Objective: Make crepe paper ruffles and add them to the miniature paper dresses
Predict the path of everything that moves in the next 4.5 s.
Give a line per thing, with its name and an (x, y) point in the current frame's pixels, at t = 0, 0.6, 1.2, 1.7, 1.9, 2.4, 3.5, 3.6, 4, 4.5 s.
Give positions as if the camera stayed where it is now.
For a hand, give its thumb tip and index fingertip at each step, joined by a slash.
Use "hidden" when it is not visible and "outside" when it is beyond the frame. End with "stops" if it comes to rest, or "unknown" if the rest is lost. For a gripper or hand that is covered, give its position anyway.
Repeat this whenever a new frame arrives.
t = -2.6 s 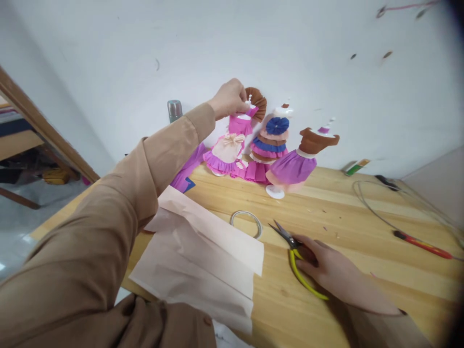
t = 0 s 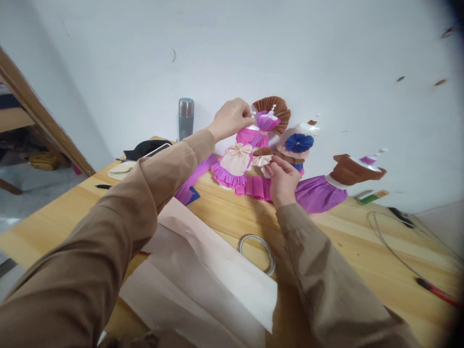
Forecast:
brown and cream pleated paper ruffle: (262, 158) (264, 149) (261, 140) (258, 141) (259, 138) (261, 138) (261, 135) (261, 135) (261, 135) (258, 142)
left hand: (249, 122)/(246, 127) (239, 113)/(241, 119) (222, 119)/(226, 120) (220, 124)/(225, 124) (218, 126)/(223, 125) (219, 128)/(225, 127) (211, 133)/(216, 134) (209, 135)/(215, 136) (204, 139)/(209, 139) (205, 141)/(209, 142)
right hand: (269, 162)/(269, 159) (277, 143)/(275, 142) (266, 131)/(266, 132) (261, 131)/(262, 130) (263, 130)/(264, 130) (261, 134)/(266, 134) unknown

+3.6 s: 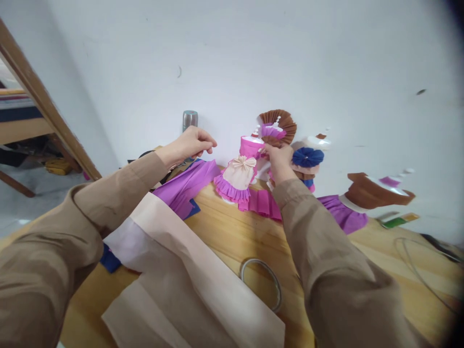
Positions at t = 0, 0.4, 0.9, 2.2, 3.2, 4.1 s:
brown and cream pleated paper ruffle: (267, 147) (267, 148) (264, 155) (264, 155) (267, 219) (261, 223)
left hand: (211, 148)/(216, 148) (206, 151)/(211, 151) (206, 154)/(211, 155) (207, 157)/(210, 159) (262, 221)/(263, 227) (260, 226)/(254, 235)
right hand: (268, 139)/(271, 138) (269, 140)/(272, 139) (259, 150)/(261, 153) (270, 155)/(269, 156) (278, 228)/(277, 231) (258, 229)/(262, 213)

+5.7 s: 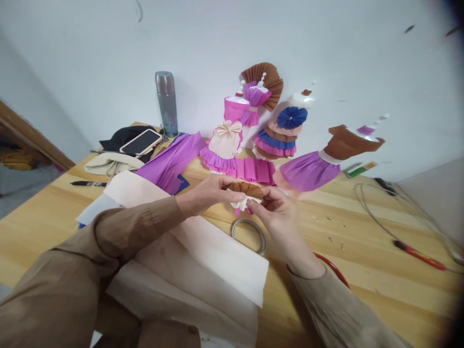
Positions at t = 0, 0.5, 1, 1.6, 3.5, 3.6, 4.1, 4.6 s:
brown and cream pleated paper ruffle: (244, 194) (243, 192) (243, 192) (239, 181) (255, 106) stops
left hand: (250, 199)/(257, 194) (250, 198)/(250, 196) (248, 199)/(244, 194) (246, 188)/(242, 180) (232, 201)/(232, 202) stops
right hand: (244, 200)/(251, 199) (246, 196)/(250, 200) (242, 196)/(243, 193) (244, 185)/(245, 185) (254, 102)/(257, 102) (254, 103)/(257, 104) (253, 104)/(259, 103) (254, 104)/(261, 104)

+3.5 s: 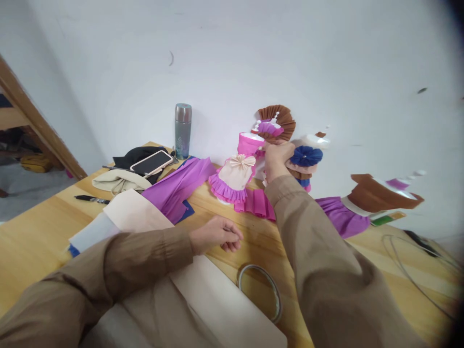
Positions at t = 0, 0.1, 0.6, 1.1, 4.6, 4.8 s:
brown and cream pleated paper ruffle: (268, 140) (269, 140) (268, 139) (271, 139) (263, 155) (263, 155)
left hand: (242, 240)/(241, 241) (243, 241)/(241, 241) (243, 240)/(239, 239) (243, 241)/(238, 239) (245, 238)/(239, 240) (248, 232)/(241, 241)
right hand: (267, 136)/(271, 136) (268, 137)/(271, 137) (266, 138)/(273, 137) (268, 138)/(275, 138) (255, 178)/(259, 173) (261, 220)/(264, 220)

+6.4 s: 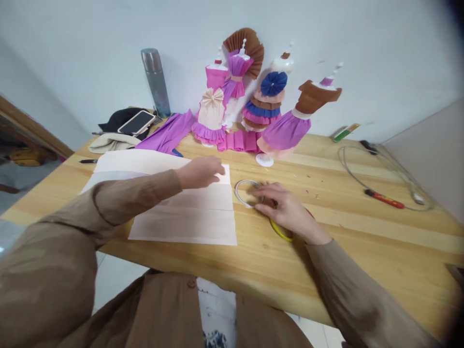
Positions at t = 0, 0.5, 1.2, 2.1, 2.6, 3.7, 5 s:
thin white tape roll: (249, 193) (253, 189) (257, 185) (260, 184) (260, 188) (266, 185) (269, 185)
cream crepe paper sheet: (181, 203) (175, 181) stops
left hand: (217, 177)/(221, 176) (234, 183)/(238, 184) (238, 180)/(235, 185) (248, 185)/(252, 180) (250, 188)/(256, 185) (245, 176)/(253, 173) (253, 180)/(263, 173)
right hand: (255, 203)/(252, 198) (256, 198)/(258, 203) (270, 192)/(268, 196) (275, 194)/(271, 195) (278, 193)/(274, 198) (285, 199)/(279, 204) (293, 205)/(275, 205)

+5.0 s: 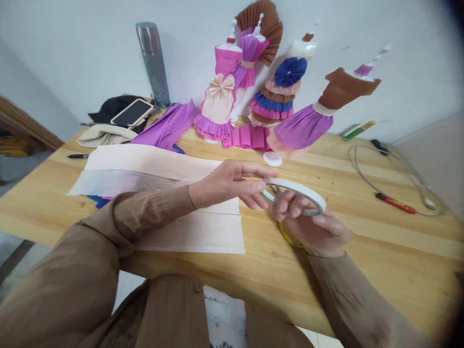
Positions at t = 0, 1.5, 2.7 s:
thin white tape roll: (292, 195) (286, 197) (269, 170)
left hand: (272, 189)/(281, 179) (251, 192)/(253, 191) (256, 183)/(251, 184)
right hand: (315, 217)/(293, 215) (316, 210)/(302, 214) (300, 221)/(295, 207)

